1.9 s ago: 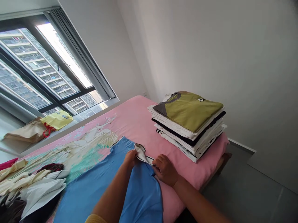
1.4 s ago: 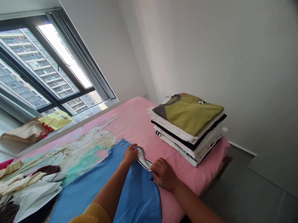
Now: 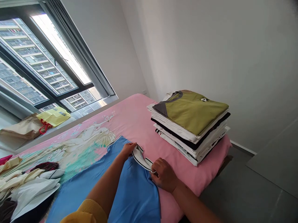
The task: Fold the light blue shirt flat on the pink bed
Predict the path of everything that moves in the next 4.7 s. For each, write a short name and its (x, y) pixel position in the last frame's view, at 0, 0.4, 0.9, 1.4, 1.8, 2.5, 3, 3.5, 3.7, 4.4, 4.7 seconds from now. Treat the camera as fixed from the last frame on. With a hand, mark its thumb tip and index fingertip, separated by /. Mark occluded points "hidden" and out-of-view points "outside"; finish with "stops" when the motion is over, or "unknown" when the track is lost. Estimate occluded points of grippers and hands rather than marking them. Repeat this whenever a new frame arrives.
light blue polo shirt: (109, 186) (109, 187) (107, 190) (108, 184) (108, 184) (108, 185) (108, 187) (107, 187) (106, 188) (104, 198) (104, 199)
left hand: (137, 143)/(137, 146) (133, 143)/(134, 147) (137, 153)/(136, 154) (133, 153)/(134, 156) (136, 154)/(134, 153) (136, 153)/(137, 157) (128, 156)/(129, 160) (128, 154)/(133, 159) (131, 154)/(134, 158) (134, 159)/(134, 158) (136, 169)/(136, 169)
right hand: (154, 172)/(155, 173) (150, 175)/(153, 175) (148, 155)/(148, 156) (138, 156)/(141, 155) (139, 157)/(142, 154) (140, 151)/(139, 151) (139, 145)/(139, 149) (137, 148)/(135, 148) (143, 154)/(137, 153) (147, 173)/(137, 169) (145, 175)/(135, 165)

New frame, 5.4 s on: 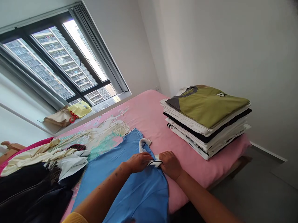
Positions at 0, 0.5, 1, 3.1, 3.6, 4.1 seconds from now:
light blue polo shirt: (124, 175) (125, 173) (125, 174) (119, 185) (121, 185) (118, 190)
left hand: (150, 162)/(156, 162) (146, 153)/(149, 156) (147, 149)/(149, 151) unknown
right hand: (164, 162)/(161, 162) (165, 164)/(161, 161) (160, 161)/(158, 157) (158, 156)/(162, 159) (160, 161)/(163, 162) (168, 160)/(171, 158)

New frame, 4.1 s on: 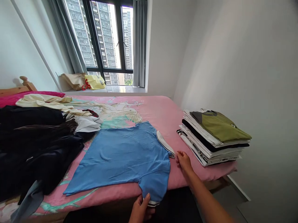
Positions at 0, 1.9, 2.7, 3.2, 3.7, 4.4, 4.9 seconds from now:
left hand: (148, 192)/(150, 196) (106, 190)/(109, 186) (73, 187)/(70, 190) (67, 192)/(68, 190) (62, 204)/(68, 195) (73, 192)/(77, 188) (74, 190)/(77, 186)
right hand: (176, 152)/(177, 152) (151, 140)/(154, 134) (153, 182)/(153, 172) (155, 185)/(155, 175) (153, 192)/(156, 180) (165, 194)/(159, 186) (161, 203)/(158, 185)

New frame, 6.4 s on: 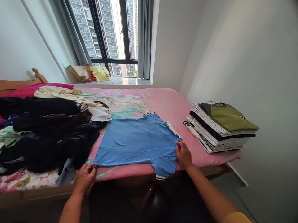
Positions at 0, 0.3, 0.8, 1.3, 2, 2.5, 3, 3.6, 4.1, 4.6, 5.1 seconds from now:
light blue polo shirt: (137, 141) (138, 141) (139, 141) (135, 131) (137, 133) (135, 132) (136, 133) (142, 139) (148, 146) stops
left hand: (96, 167)/(98, 164) (96, 168)/(97, 164) (96, 169)/(98, 165) (100, 142)/(101, 142) (105, 147)/(99, 153) (103, 148)/(98, 152) (105, 147)/(101, 149) (104, 157)/(101, 152) (106, 164)/(108, 160) (114, 159)/(115, 157) (128, 165)/(129, 155)
right hand: (177, 149)/(176, 145) (181, 176)/(170, 168) (176, 166)/(170, 163) (167, 129)/(166, 132) (173, 144)/(173, 140) (172, 140)/(174, 144) (178, 141)/(178, 142) (183, 148)/(186, 148) (196, 155)/(198, 156) (189, 155)/(189, 153) (188, 157)/(190, 157)

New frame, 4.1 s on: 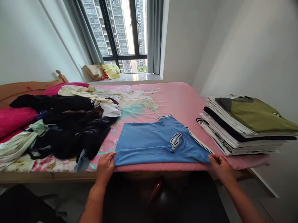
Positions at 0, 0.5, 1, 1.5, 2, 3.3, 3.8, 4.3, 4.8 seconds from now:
left hand: (114, 157)/(116, 154) (121, 153)/(123, 151) (135, 159)/(136, 150) (134, 158)/(135, 150) (174, 151)/(172, 142) (172, 136)/(170, 135) (175, 136)/(174, 135) (174, 132)/(171, 132) (176, 128)/(174, 130)
right hand: (208, 156)/(210, 157) (199, 156)/(200, 153) (198, 158)/(201, 157) (202, 155)/(202, 155) (203, 155)/(203, 152) (188, 157)/(187, 147) (188, 158)/(186, 147) (187, 157)/(187, 147) (179, 152)/(182, 142)

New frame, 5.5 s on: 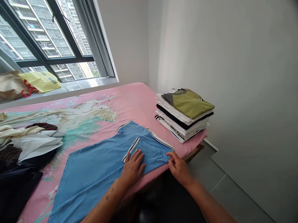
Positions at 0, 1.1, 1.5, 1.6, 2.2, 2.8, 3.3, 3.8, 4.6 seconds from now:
left hand: (144, 164)/(145, 154) (151, 166)/(152, 154) (111, 196)/(119, 186) (99, 201)/(104, 189) outside/(57, 212) (81, 211)/(87, 199) (116, 193)/(116, 177) (96, 197)/(92, 182) (91, 160)/(87, 154)
right hand: (170, 160)/(165, 155) (160, 160)/(157, 158) (135, 169)/(131, 171) (135, 168)/(132, 166) (135, 168)/(133, 160) (135, 167)/(133, 160) (134, 165)/(131, 158) (132, 169)/(131, 158) (125, 137)/(126, 133)

